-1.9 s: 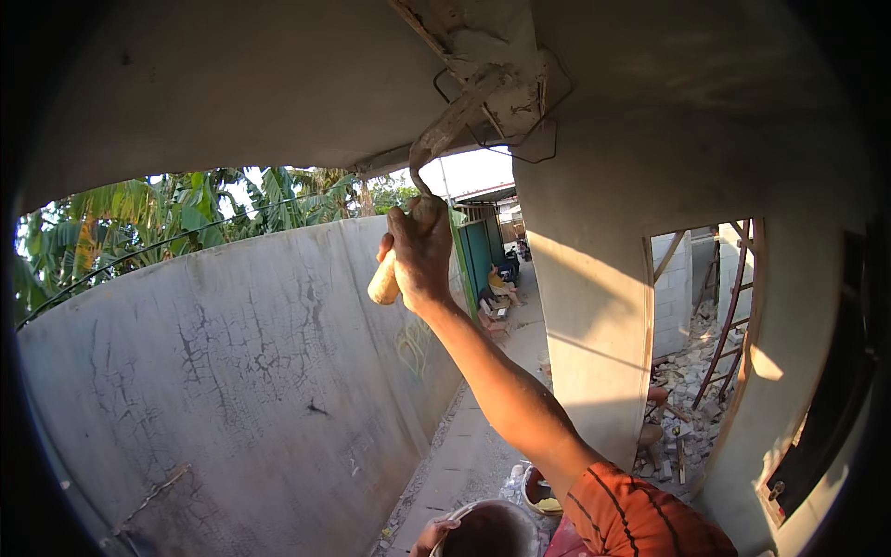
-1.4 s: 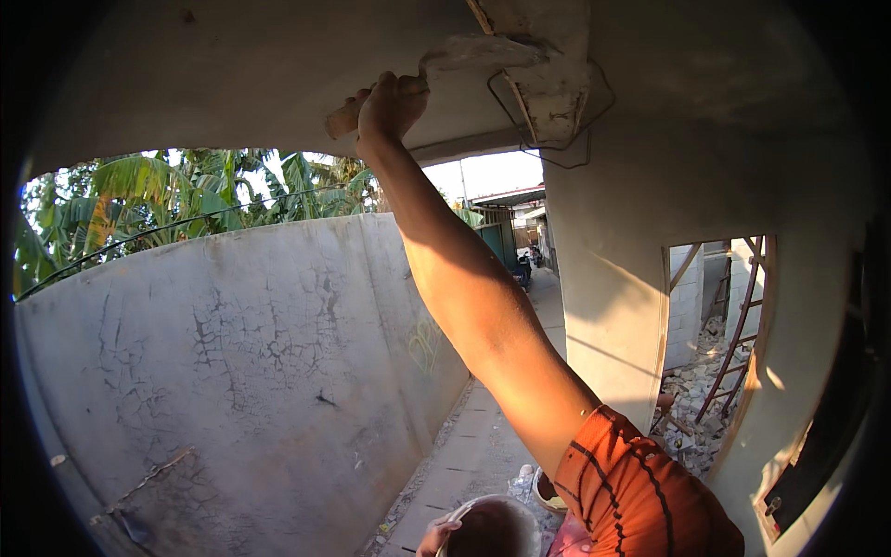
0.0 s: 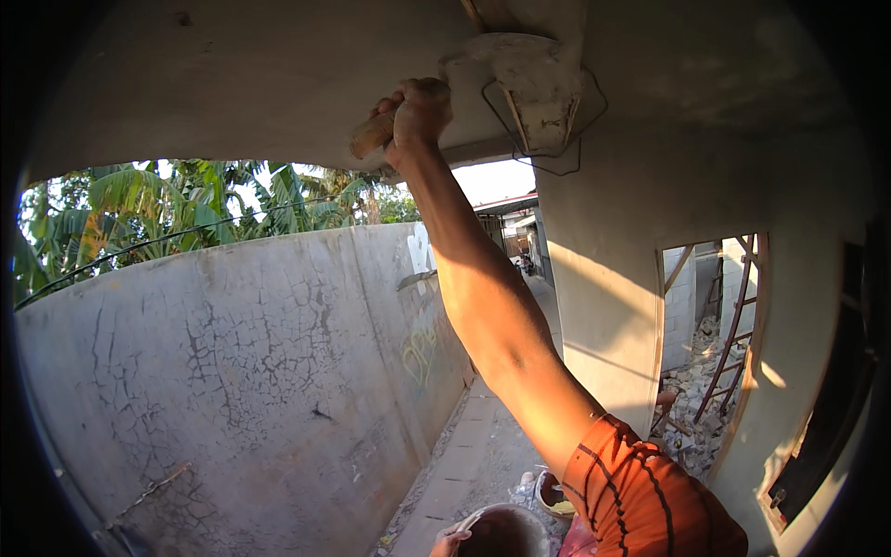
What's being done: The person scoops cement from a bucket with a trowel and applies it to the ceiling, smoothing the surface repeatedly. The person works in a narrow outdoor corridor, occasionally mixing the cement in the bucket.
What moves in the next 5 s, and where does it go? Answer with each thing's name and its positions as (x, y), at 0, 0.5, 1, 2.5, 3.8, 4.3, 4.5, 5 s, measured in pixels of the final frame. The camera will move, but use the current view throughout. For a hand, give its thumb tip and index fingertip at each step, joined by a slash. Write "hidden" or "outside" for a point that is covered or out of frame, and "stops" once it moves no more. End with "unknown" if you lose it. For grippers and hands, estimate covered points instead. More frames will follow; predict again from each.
metal trowel with wooden handle: (452, 61) (404, 75) (424, 104) (492, 94) (362, 191) (548, 532) (547, 545) outside
cement bucket: (501, 536) (502, 542) (503, 535) (500, 529) (489, 553) (499, 550) (514, 551) (514, 546)
left hand: (467, 534)/(474, 524) (471, 535)/(475, 525) (467, 535)/(472, 524) (468, 537)/(470, 524) (452, 541)/(458, 529) (464, 530)/(472, 522) (495, 527)/(504, 517) (502, 527)/(516, 512)
right hand: (399, 84)/(408, 86) (368, 111)/(374, 107) (402, 142)/(413, 138) (470, 100)/(474, 105) (368, 225)/(381, 199) (567, 517)/(573, 501) (560, 535)/(570, 524) outside

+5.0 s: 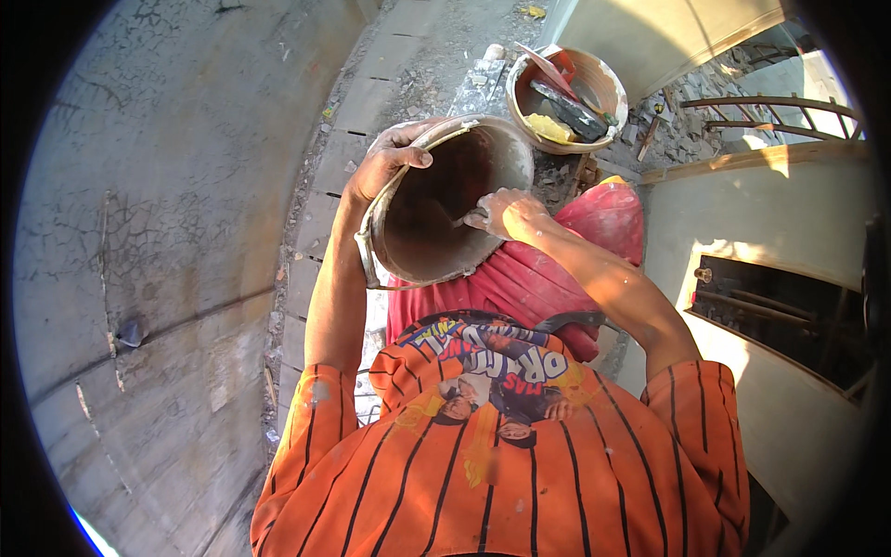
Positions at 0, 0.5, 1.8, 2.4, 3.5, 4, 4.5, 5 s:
metal trowel with wooden handle: (459, 220) (442, 228) hidden hidden hidden hidden hidden hidden
cement bucket: (445, 202) (429, 188) (446, 145) (446, 168) (431, 155) (429, 156) (424, 154) (421, 157)
left hand: (428, 162)/(459, 129) (383, 137)/(402, 118) (405, 170)/(417, 138) (396, 191)/(399, 155) (380, 179)/(387, 144) (377, 187)/(385, 147) (378, 183)/(382, 145) (374, 183)/(376, 146)
right hand: (472, 218)/(490, 211) (469, 241)/(470, 240) unknown

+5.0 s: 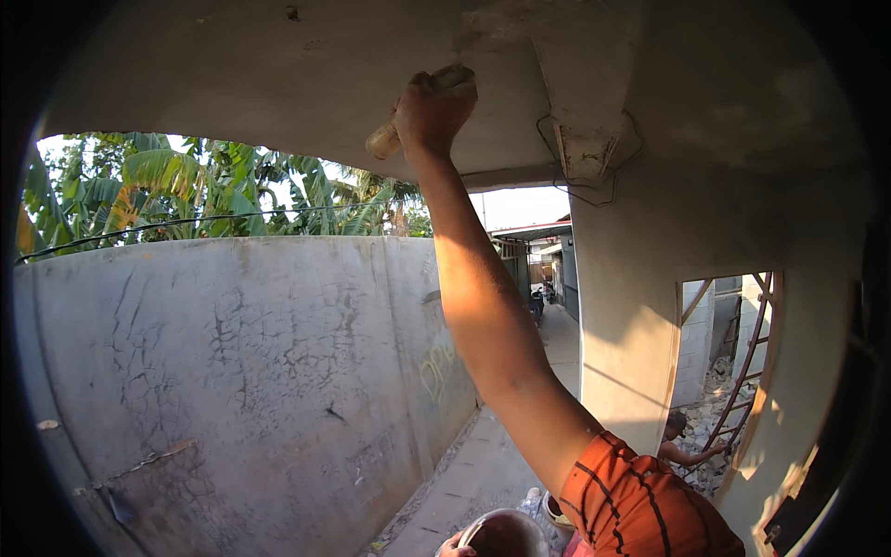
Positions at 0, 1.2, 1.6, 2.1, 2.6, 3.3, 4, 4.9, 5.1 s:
metal trowel with wooden handle: (462, 47) (498, 53) (434, 188) (576, 444) (586, 498) (591, 512) outside outside hidden
cement bucket: (501, 538) (506, 527) outside outside outside outside outside outside outside
left hand: (471, 551)/(473, 533) (472, 548)/(475, 530) (470, 553)/(470, 534) outside outside outside outside outside unknown
right hand: (419, 79)/(434, 75) (439, 77)/(457, 79) (429, 126)/(442, 111) (581, 464)/(586, 461) (594, 516)/(602, 508) (596, 527)/(607, 522) outside outside unknown

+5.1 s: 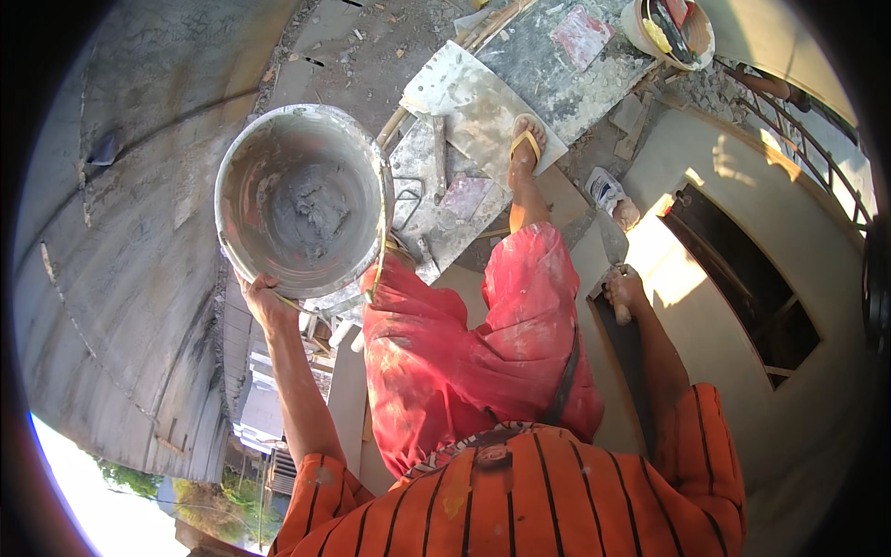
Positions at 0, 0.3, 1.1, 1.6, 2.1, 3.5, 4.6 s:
metal trowel with wooden handle: (614, 255) (587, 284) (526, 345) (540, 238) (575, 228) (539, 153) (525, 126)
cement bucket: (303, 202) (277, 246) (417, 175) (509, 149) (478, 85) (530, 169) (533, 159)
left hand: (276, 281)/(241, 246) (251, 312)/(226, 280) (360, 198)/(365, 160) (502, 124)/(524, 105) (426, 74)/(431, 49) (515, 153)/(533, 131) (538, 129)/(536, 126)
right hand: (609, 276)/(613, 275) (544, 382)/(550, 378) (505, 362)/(514, 356) (516, 250)/(526, 245) (542, 235)/(549, 230) (526, 166)/(528, 166) (515, 154)/(526, 145)

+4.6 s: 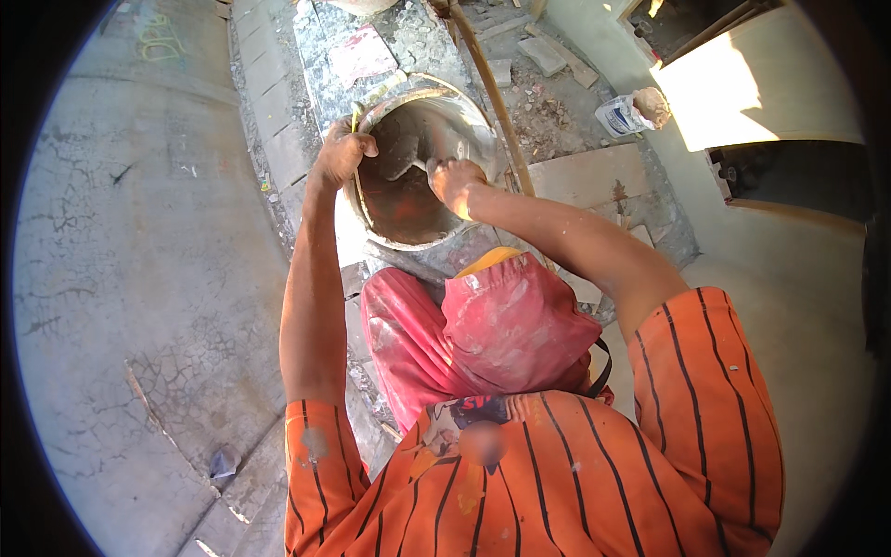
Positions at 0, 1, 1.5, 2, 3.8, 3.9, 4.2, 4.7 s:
metal trowel with wooden handle: (411, 159) (435, 163) (425, 184) (400, 159) (449, 154) (450, 151) (456, 154) (461, 181)
cement bucket: (419, 164) (421, 163) (419, 168) (420, 164) (425, 165) (425, 164) (438, 163) (432, 177)
left hand: (369, 144)/(368, 144) (368, 142)/(369, 142) (365, 145)/(371, 139) (370, 142)/(373, 138) (375, 145)/(384, 124) (376, 144)/(383, 125) (401, 145)/(408, 125) (403, 162)/(420, 140)
right hand: (444, 186)/(440, 169) (462, 195)/(460, 181) (460, 207)/(451, 192) (444, 191)/(439, 173) (473, 192)/(472, 184) (475, 188)/(473, 181) (480, 193)/(480, 189) (482, 209)/(486, 204)

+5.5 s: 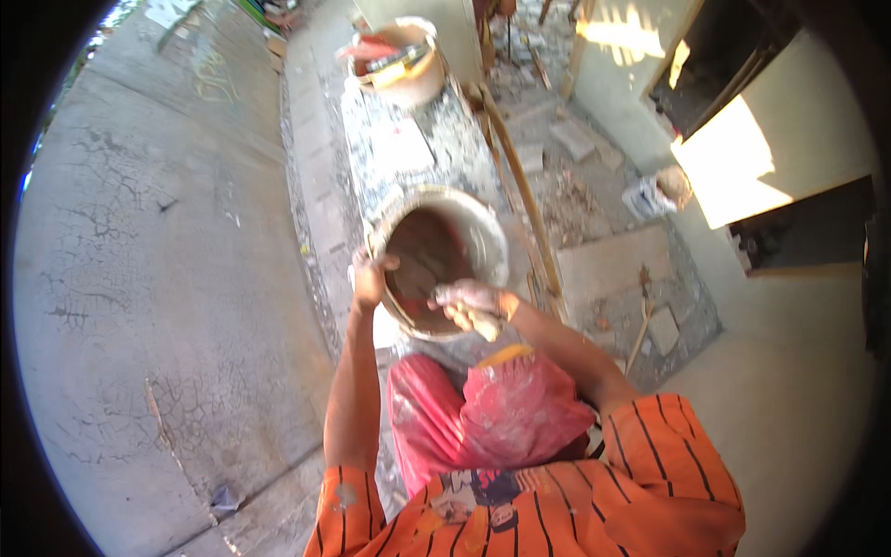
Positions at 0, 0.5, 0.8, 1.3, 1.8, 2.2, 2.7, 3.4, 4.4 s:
metal trowel with wooden handle: (440, 290) (442, 223) (385, 286) (485, 340) (441, 412) (458, 331) (422, 416) hidden hidden
cement bucket: (437, 262) (405, 238) (305, 277) (285, 327) (255, 381) (264, 411) (282, 405) (352, 395) (375, 370)
left hand: (385, 264)/(391, 260) (358, 263)/(350, 251) (264, 318)/(266, 320) (256, 375)/(251, 374) (243, 439)/(203, 394) (243, 447)/(203, 395) (248, 436)/(209, 377) (301, 414)/(316, 429) (343, 410)/(362, 407)
right hand: (439, 299)/(433, 308) (484, 252)/(477, 234) (509, 302)/(489, 272) (546, 374)/(527, 346) (510, 429)/(499, 436) (530, 366)/(514, 335) (478, 460)/(449, 424) unknown

